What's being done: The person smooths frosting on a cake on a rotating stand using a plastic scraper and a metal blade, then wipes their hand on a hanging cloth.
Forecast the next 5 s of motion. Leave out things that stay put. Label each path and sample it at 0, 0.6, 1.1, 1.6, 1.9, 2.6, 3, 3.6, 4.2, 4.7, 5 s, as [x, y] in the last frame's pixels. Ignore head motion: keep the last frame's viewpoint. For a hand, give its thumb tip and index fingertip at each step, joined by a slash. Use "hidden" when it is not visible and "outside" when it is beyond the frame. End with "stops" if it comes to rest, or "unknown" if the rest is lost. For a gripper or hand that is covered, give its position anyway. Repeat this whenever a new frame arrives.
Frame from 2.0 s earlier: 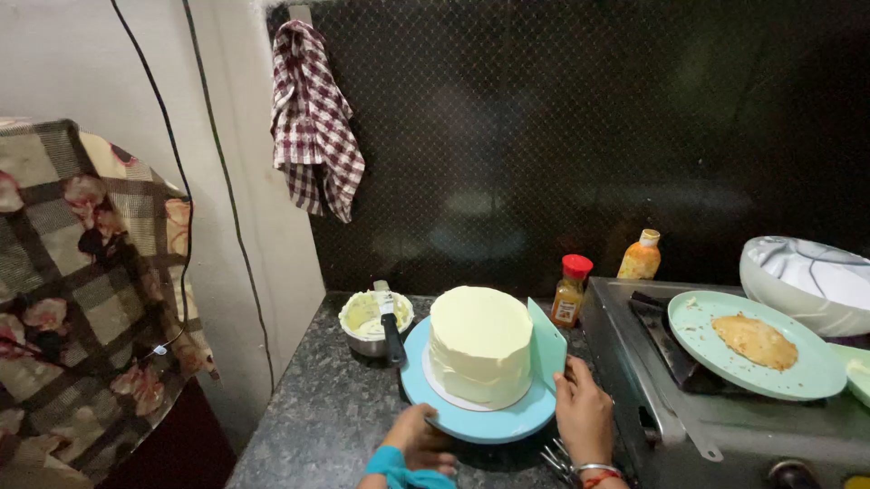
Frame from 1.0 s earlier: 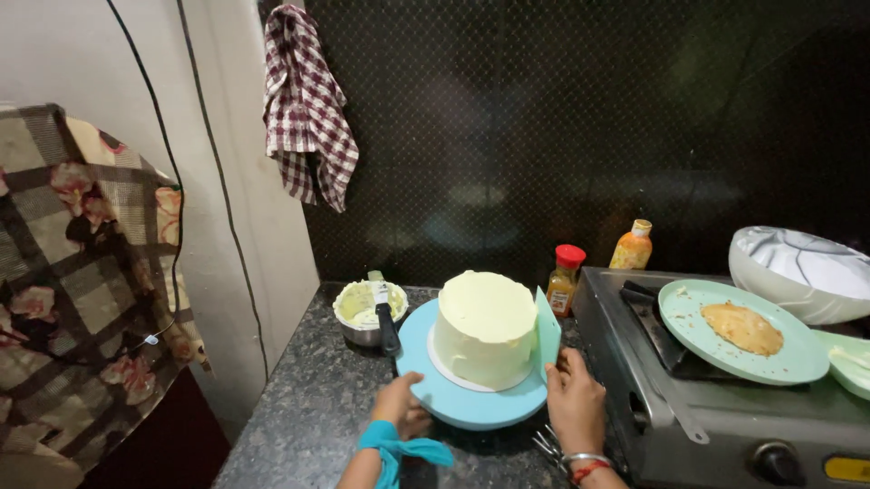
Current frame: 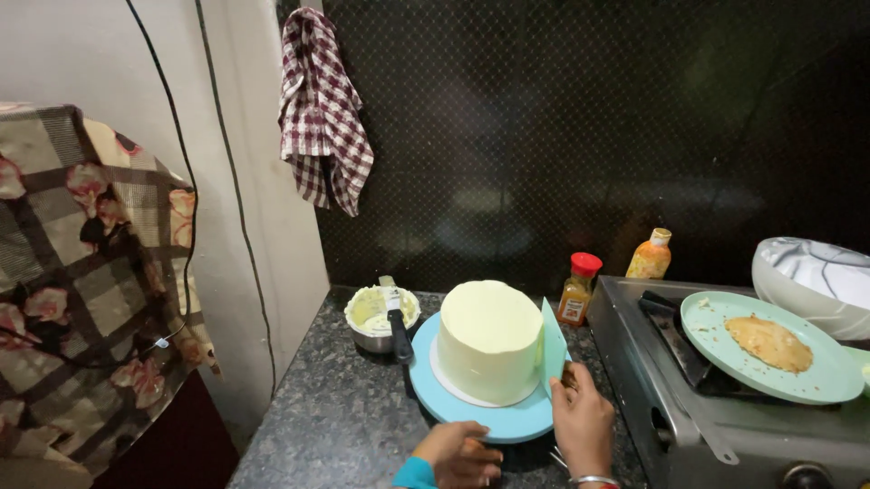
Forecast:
left hand: [474, 419]/[475, 435] [456, 400]/[451, 415] [454, 402]/[451, 411] [485, 424]/[479, 438] [458, 402]/[455, 421] [461, 405]/[454, 422] [459, 405]/[449, 422] [496, 435]/[489, 437] [465, 407]/[454, 417] [493, 423]/[486, 427] [478, 412]/[473, 431]

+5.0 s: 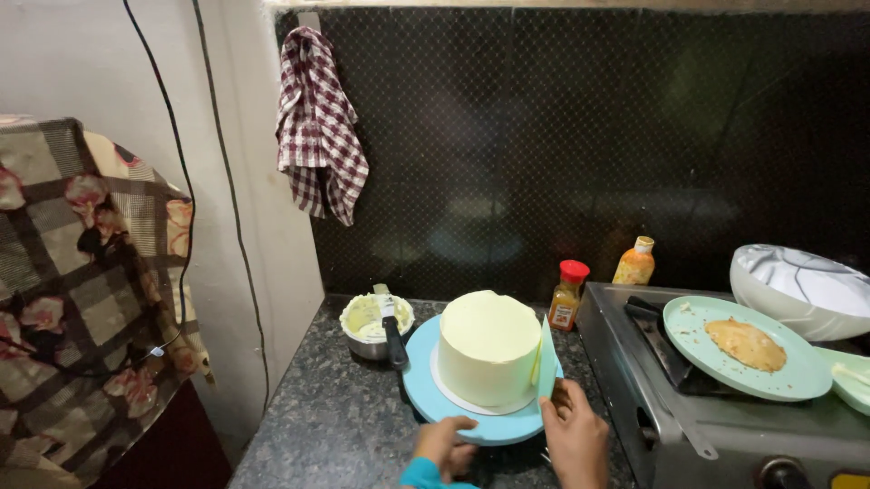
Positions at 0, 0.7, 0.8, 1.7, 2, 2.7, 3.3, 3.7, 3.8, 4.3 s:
left hand: [471, 421]/[467, 441] [464, 413]/[450, 430] [472, 420]/[459, 430] [491, 436]/[487, 440] [471, 410]/[465, 422] [462, 413]/[450, 421] [483, 425]/[475, 436] [477, 425]/[473, 438] [495, 436]/[487, 449] [474, 415]/[469, 430]

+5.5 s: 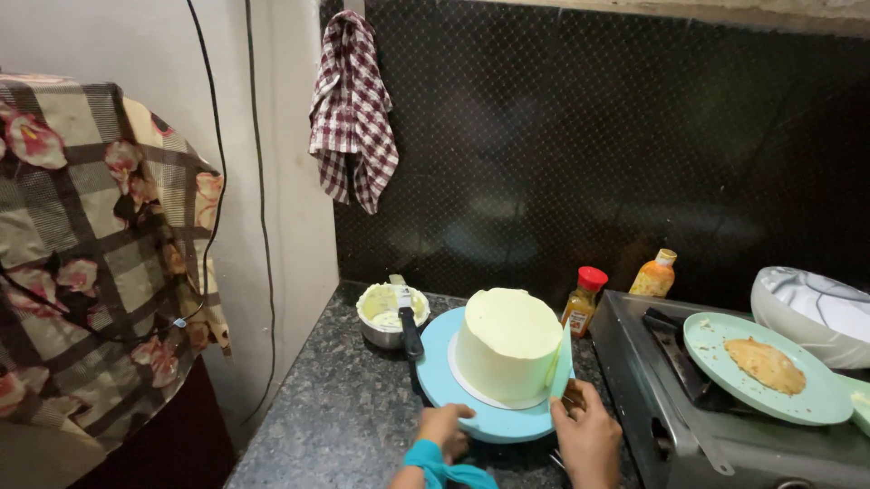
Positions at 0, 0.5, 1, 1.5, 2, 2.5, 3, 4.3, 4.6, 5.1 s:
light blue plastic scraper: [561, 363] [560, 361] [544, 356] [542, 360] [544, 364] [549, 367] [552, 368] [546, 362] [546, 362] [555, 366]
left hand: [476, 414]/[464, 423] [478, 410]/[468, 418] [494, 422]/[487, 425] [495, 430]/[493, 436] [480, 423]/[480, 428] [467, 409]/[459, 419] [472, 413]/[460, 422] [476, 413]/[465, 422] [473, 408]/[463, 416] [488, 426]/[475, 430]
right hand: [554, 401]/[568, 385] [552, 399]/[566, 383] [539, 392]/[555, 376] [535, 393]/[550, 377] [539, 403]/[556, 385] [542, 405]/[559, 388] [544, 405]/[562, 388] [541, 401]/[559, 381] [541, 400]/[559, 380] [552, 404]/[569, 386]

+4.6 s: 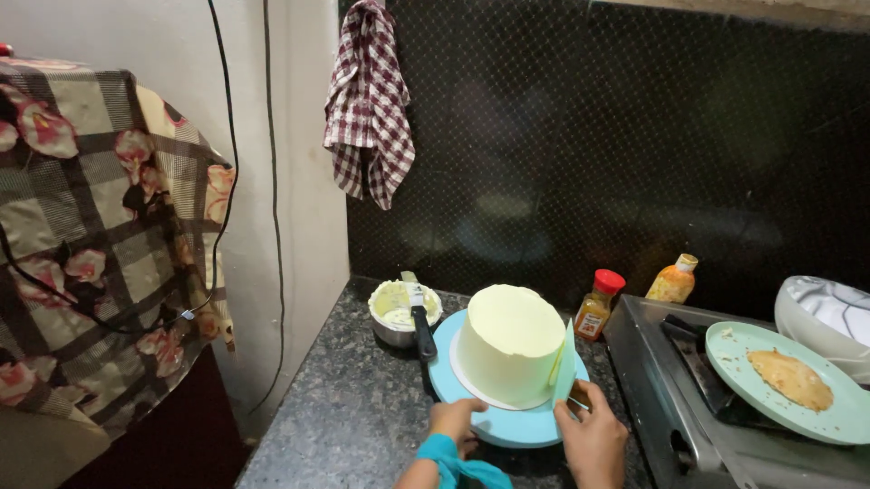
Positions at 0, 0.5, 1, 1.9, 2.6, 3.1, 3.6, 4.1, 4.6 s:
light blue plastic scraper: [564, 365] [573, 370] [621, 363] [478, 235] [403, 187] [407, 230] [423, 252] [422, 260] [363, 223]
left hand: [485, 409]/[475, 416] [501, 428]/[487, 430] [547, 433]/[545, 437] [452, 229]/[441, 208] [377, 171]/[397, 191] [389, 228]/[391, 237] [404, 252]/[410, 254] [400, 249]/[420, 244] [329, 210]/[361, 204]
right hand: [558, 404]/[577, 384] [569, 409]/[587, 391] [622, 397]/[643, 384] [526, 207]/[468, 192] [441, 177]/[418, 146] [442, 242]/[439, 217] [472, 241]/[468, 218] [406, 269]/[383, 251] [445, 221]/[443, 220]

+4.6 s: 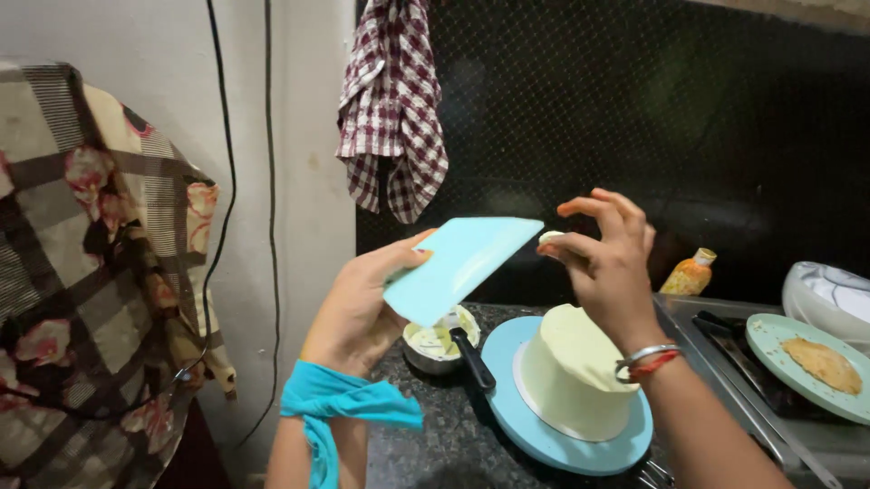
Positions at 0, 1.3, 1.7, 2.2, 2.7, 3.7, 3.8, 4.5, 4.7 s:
light blue plastic scraper: [459, 265] [410, 268] [408, 270] [410, 272] [417, 277] [546, 303] [571, 310] [731, 338] [750, 343]
long metal palette knife: [774, 440] [774, 440] [774, 440] [774, 440] [774, 440] [774, 440] [774, 440] [760, 410] [770, 405]
left hand: [419, 253]/[445, 236] [373, 263]/[387, 250] [371, 265]/[386, 251] [375, 268]/[388, 253] [380, 271]/[394, 256] [523, 299]/[520, 288] [548, 307]/[547, 295] [738, 355]/[710, 321] [759, 359]/[724, 327]
right hand: [549, 250]/[545, 250] [421, 300]/[436, 284] [424, 300]/[437, 286] [428, 302]/[443, 295] [416, 326]/[422, 304] [573, 293]/[578, 277] [603, 302]/[609, 285] [727, 422]/[720, 387] [727, 401]/[721, 383]

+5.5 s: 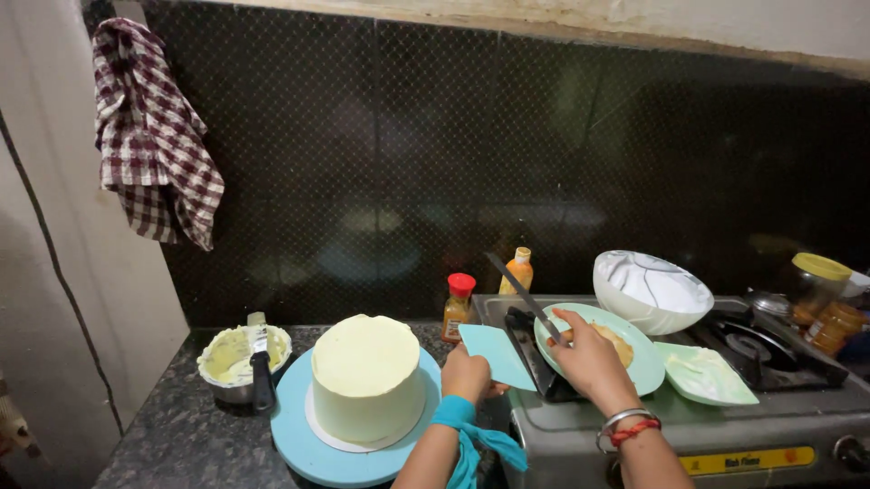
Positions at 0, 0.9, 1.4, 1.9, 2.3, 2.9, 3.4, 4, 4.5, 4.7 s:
long metal palette knife: [526, 297] [505, 319] [404, 339] [390, 351] [379, 354] [368, 372] [341, 377] [326, 333] [370, 369] [373, 371]
left hand: [478, 355]/[489, 345] [492, 373]/[456, 356] [296, 319]/[278, 327] [271, 385]/[282, 400] [261, 401]/[272, 426] [269, 402]/[282, 424] [272, 402]/[277, 432] [301, 415]/[305, 435] [283, 398]/[273, 437] [280, 399]/[272, 437]
right hand: [552, 342]/[558, 310] [538, 364]/[541, 334] [454, 370]/[463, 350] [446, 382]/[458, 366] [438, 391]/[453, 369] [433, 397]/[446, 382] [412, 407]/[423, 391] [418, 387]/[419, 366] [439, 396]/[456, 387] [436, 399]/[457, 386]

